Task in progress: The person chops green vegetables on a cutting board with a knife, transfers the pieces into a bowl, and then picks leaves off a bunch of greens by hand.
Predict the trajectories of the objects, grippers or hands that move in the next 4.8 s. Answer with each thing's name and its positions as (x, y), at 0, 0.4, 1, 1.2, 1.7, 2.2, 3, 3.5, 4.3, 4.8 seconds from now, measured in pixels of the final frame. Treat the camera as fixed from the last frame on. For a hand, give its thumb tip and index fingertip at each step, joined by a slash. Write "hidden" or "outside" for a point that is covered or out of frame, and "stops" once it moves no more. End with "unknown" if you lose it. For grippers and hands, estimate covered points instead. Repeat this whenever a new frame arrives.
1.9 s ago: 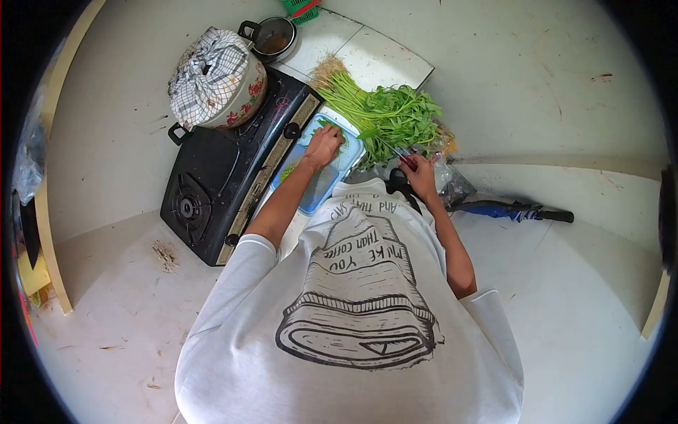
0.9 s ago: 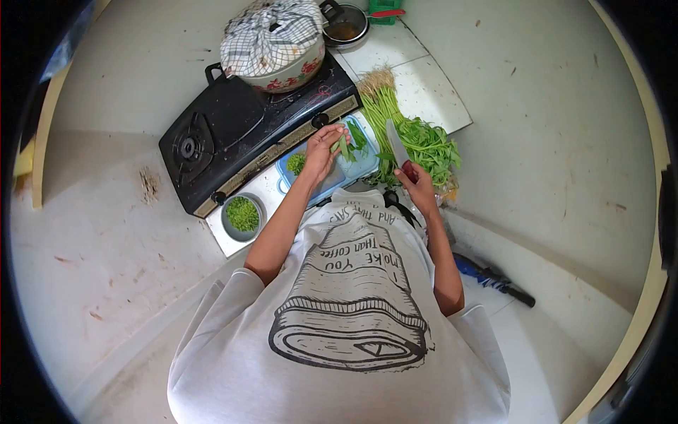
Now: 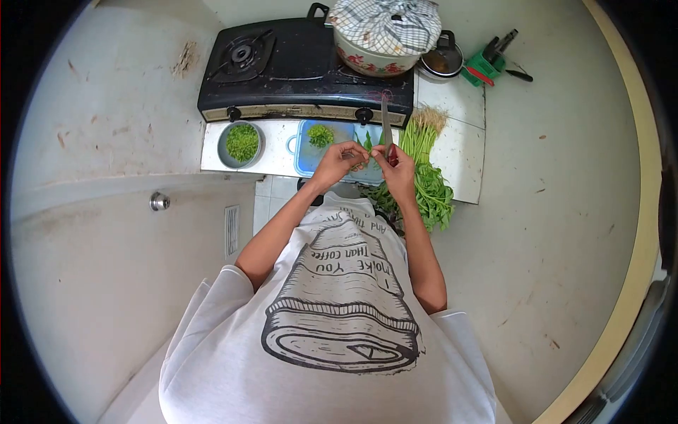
red-handled kitchen knife: (388, 138) (368, 133) (361, 127) (361, 124) (349, 132) (320, 160) (310, 168) (308, 161) stops
narrow green vegetable piece: (363, 157) (354, 162) (333, 165) (331, 165) (321, 149) (284, 153) (297, 150) stops
left hand: (364, 158)/(368, 158) (348, 162)/(351, 163) (334, 148)/(342, 155) (336, 148)/(343, 152) (315, 152)/(318, 152) (287, 152)/(290, 150) (297, 154)/(301, 151) stops
right hand: (374, 153)/(375, 152) (356, 155)/(358, 154) (346, 149)/(350, 148) (345, 144)/(349, 144) (335, 150)/(341, 152) (320, 173)/(327, 174) (308, 180)/(319, 185) (306, 171)/(316, 177) stops

